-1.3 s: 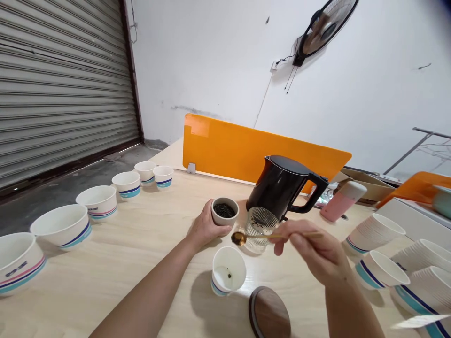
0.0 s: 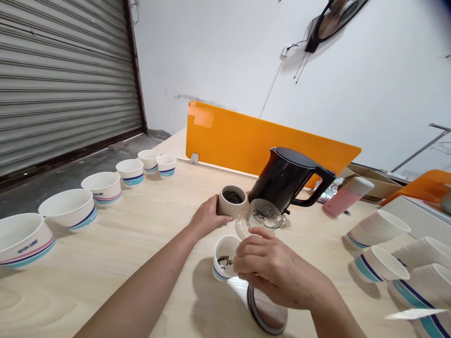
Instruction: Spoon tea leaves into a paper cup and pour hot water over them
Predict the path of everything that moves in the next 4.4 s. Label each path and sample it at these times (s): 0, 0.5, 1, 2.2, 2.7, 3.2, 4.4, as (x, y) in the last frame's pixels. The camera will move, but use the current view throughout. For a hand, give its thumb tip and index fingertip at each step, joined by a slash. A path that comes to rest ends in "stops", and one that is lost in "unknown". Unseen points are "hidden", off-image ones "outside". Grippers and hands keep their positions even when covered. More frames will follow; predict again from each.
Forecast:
long golden spoon: (231, 262) (232, 259) (256, 253) (249, 279) (250, 283) (295, 221) (276, 223)
left hand: (230, 218)/(224, 201) (230, 218)/(225, 201) (230, 218)/(223, 197) (231, 277)/(221, 231) (232, 278)/(221, 232) (231, 271)/(218, 223) (204, 217)/(199, 209)
right hand: (247, 269)/(241, 281) (248, 263)/(243, 275) (270, 254)/(261, 255) (279, 323)/(262, 314) (290, 314)/(274, 310) (313, 226)/(308, 225) (327, 177)/(323, 177)

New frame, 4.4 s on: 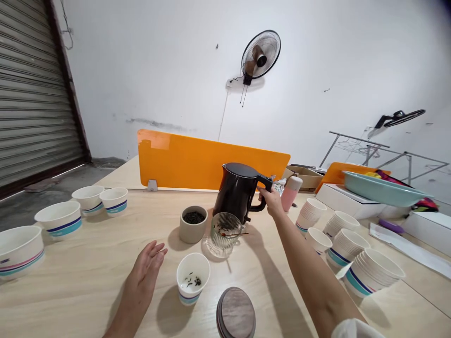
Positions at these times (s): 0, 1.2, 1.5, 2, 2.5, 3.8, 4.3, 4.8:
white paper cup with blue stripes: (192, 279) (197, 286) (199, 289) (197, 290) (198, 290) (198, 290) (194, 281) (189, 272)
black electric kettle: (237, 192) (255, 239) (266, 270) (257, 271) (255, 270) (253, 268) (274, 250) (297, 202)
left hand: (160, 249)/(157, 242) (191, 311)/(194, 267) (194, 318)/(197, 273) (196, 318)/(196, 272) (197, 320)/(197, 277) (197, 320)/(197, 276) (193, 309)/(192, 264) (190, 290)/(185, 258)

